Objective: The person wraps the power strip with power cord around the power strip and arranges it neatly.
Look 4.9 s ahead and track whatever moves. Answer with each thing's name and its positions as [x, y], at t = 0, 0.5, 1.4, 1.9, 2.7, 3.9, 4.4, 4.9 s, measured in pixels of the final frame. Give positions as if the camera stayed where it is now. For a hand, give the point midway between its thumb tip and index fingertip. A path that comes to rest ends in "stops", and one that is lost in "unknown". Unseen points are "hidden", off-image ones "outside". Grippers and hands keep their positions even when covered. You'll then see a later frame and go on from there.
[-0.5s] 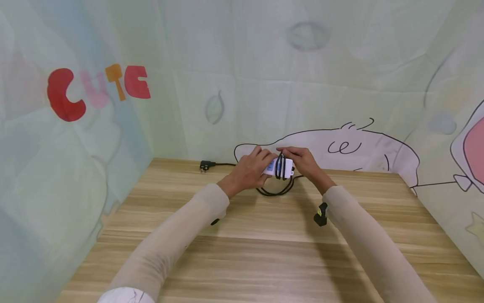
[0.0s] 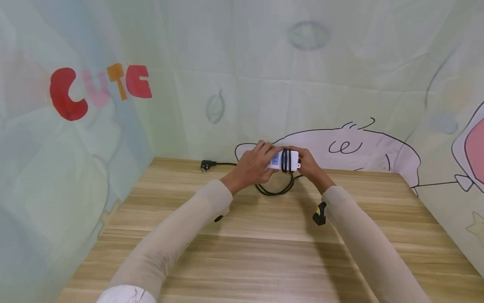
white power strip with black cord: [279, 160] [281, 156] [282, 150] [278, 148] [273, 152] [269, 151] [266, 153] [267, 158]
left hand: [271, 158] [272, 155] [273, 150] [267, 148] [260, 149] [255, 149] [253, 150] [255, 155]

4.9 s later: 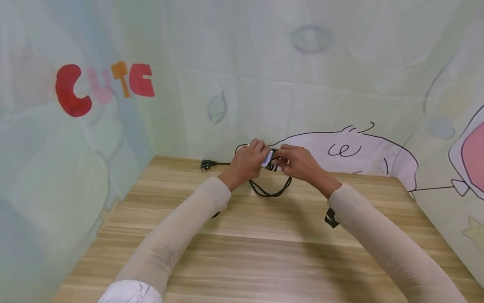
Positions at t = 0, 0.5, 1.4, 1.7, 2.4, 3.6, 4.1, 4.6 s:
white power strip with black cord: [268, 159] [271, 165] [275, 162] [278, 162] [280, 157] [278, 152] [273, 150] [269, 149]
left hand: [255, 156] [259, 160] [264, 159] [267, 158] [269, 154] [264, 148] [259, 147] [255, 148]
right hand: [265, 162] [269, 155] [272, 145] [275, 147] [273, 154] [265, 162] stops

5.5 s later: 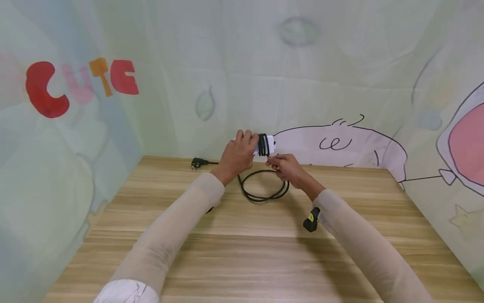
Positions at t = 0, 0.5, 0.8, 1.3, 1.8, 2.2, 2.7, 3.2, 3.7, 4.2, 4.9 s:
white power strip with black cord: [259, 145] [258, 145] [256, 144] [253, 144] [255, 152] [259, 156] [262, 155] [265, 155] [266, 151] [267, 148] [265, 142]
left hand: [245, 144] [243, 145] [242, 145] [239, 144] [241, 150] [247, 153] [250, 153] [253, 152] [255, 149] [256, 147] [253, 142]
right hand: [259, 162] [260, 165] [260, 161] [262, 155] [261, 151] [262, 147] [264, 142] [268, 141] [269, 147] [269, 149] [261, 154]

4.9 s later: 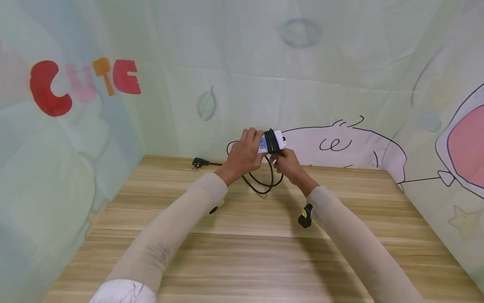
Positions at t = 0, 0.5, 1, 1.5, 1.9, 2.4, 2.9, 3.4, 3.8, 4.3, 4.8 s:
white power strip with black cord: [265, 142] [266, 140] [265, 138] [263, 135] [263, 134] [261, 136] [260, 137] [262, 146] [261, 151] [260, 155] [264, 160]
left hand: [254, 142] [255, 140] [254, 138] [252, 136] [251, 135] [250, 137] [248, 138] [249, 147] [250, 151] [247, 155] [251, 157]
right hand: [262, 154] [260, 153] [259, 155] [258, 158] [259, 157] [258, 163] [259, 168] [258, 165] [256, 161] [256, 156] [260, 150]

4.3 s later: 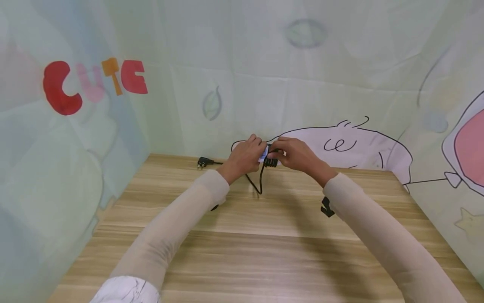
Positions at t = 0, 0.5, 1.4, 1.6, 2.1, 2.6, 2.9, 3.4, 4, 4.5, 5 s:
white power strip with black cord: [265, 155] [268, 160] [272, 156] [272, 156] [273, 152] [270, 154] [272, 153] [272, 149] [272, 147] [270, 144] [268, 141]
left hand: [251, 155] [255, 156] [261, 152] [261, 152] [261, 150] [258, 151] [259, 151] [259, 145] [260, 145] [258, 143] [255, 140]
right hand: [261, 156] [265, 149] [271, 142] [272, 144] [272, 148] [272, 148] [272, 147] [272, 145] [269, 149] [271, 153] [273, 156]

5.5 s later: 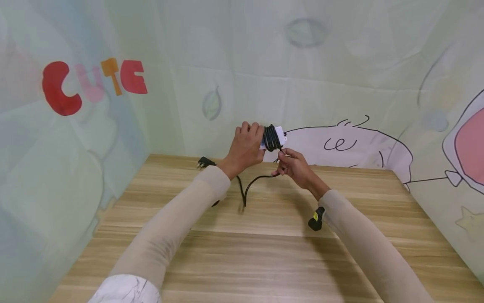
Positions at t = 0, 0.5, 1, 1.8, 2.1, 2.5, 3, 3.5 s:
white power strip with black cord: [266, 139] [265, 136] [261, 135] [255, 143] [256, 152] [258, 155] stops
left hand: [252, 139] [252, 138] [248, 137] [241, 142] [243, 151] [247, 153] stops
right hand: [270, 157] [271, 156] [271, 157] [263, 159] [262, 159] [265, 156] [268, 153] [269, 144]

